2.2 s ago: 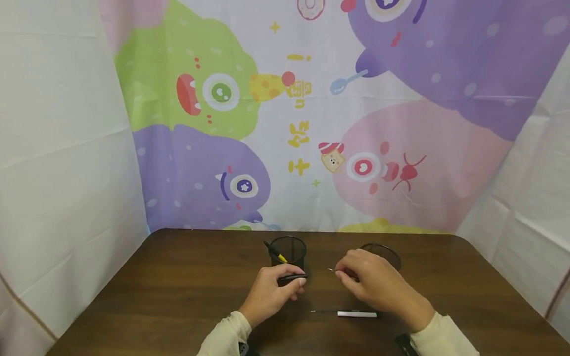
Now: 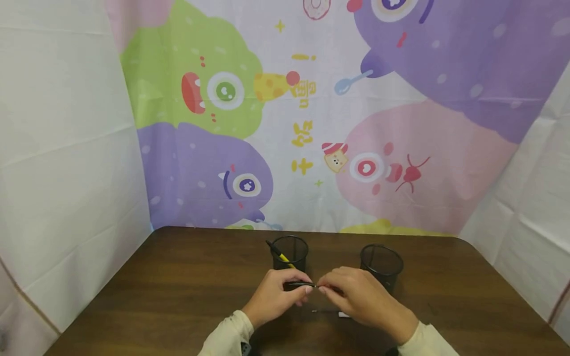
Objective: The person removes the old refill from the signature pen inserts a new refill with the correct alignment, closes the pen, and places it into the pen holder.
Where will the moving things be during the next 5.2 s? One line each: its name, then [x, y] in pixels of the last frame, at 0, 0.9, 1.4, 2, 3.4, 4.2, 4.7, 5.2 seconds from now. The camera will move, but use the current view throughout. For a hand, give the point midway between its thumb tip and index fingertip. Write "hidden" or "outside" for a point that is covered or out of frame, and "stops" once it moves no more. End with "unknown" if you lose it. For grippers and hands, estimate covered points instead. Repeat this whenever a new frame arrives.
right hand: [314, 284] [316, 286] [314, 289] [313, 285] [330, 281] [323, 282] [320, 284] [319, 284]

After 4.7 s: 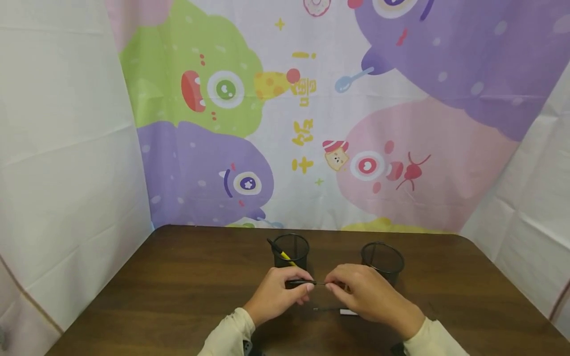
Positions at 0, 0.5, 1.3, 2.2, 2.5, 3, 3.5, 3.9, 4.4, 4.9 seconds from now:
right hand: [321, 282] [320, 282] [317, 282] [320, 281] [322, 281] [324, 281] [330, 283] [336, 292] [342, 300] [345, 308]

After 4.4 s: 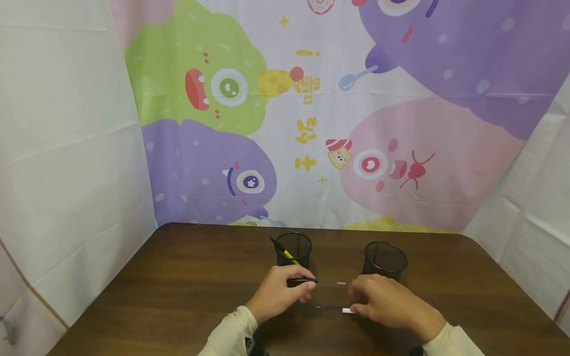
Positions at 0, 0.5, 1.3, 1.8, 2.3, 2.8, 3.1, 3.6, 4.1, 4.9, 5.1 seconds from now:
thin pen refill: [324, 282] [324, 282] [324, 282] [324, 282] [324, 283] [323, 282] [322, 280] [320, 279] [319, 278] [316, 275] [316, 274]
white pen barrel: [351, 311] [354, 311] [354, 313] [352, 314] [353, 312] [351, 304] [350, 300] [349, 292] [347, 286] [350, 278] [351, 278]
right hand: [345, 299] [348, 306] [351, 311] [351, 309] [350, 307] [347, 300] [345, 296] [345, 290] [342, 282] [345, 274] [345, 273]

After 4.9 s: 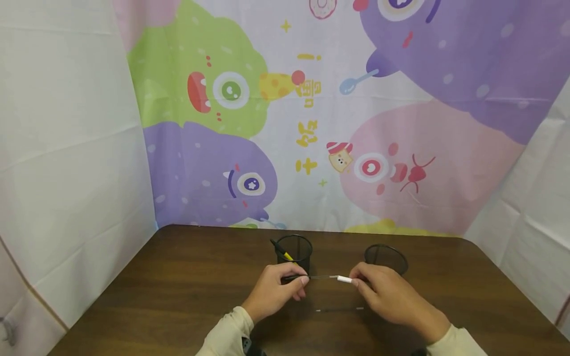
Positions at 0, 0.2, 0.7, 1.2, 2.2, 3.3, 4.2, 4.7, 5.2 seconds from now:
black pen grip section: [296, 278] [296, 278] [297, 279] [298, 280] [302, 283] stops
white pen barrel: [351, 281] [351, 280] [348, 281] [346, 283] [343, 286] stops
left hand: [304, 274] [305, 274] [307, 276] [308, 277] [312, 280] [315, 282] stops
right hand: [345, 277] [345, 276] [343, 277] [341, 279] [335, 283] [330, 285] stops

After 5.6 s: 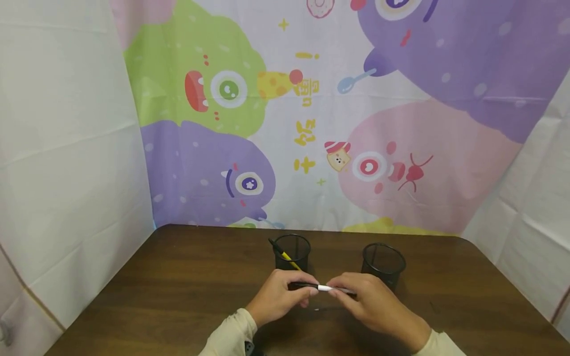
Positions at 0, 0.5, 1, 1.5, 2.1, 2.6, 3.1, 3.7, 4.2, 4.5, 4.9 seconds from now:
left hand: [315, 282] [314, 281] [312, 277] stops

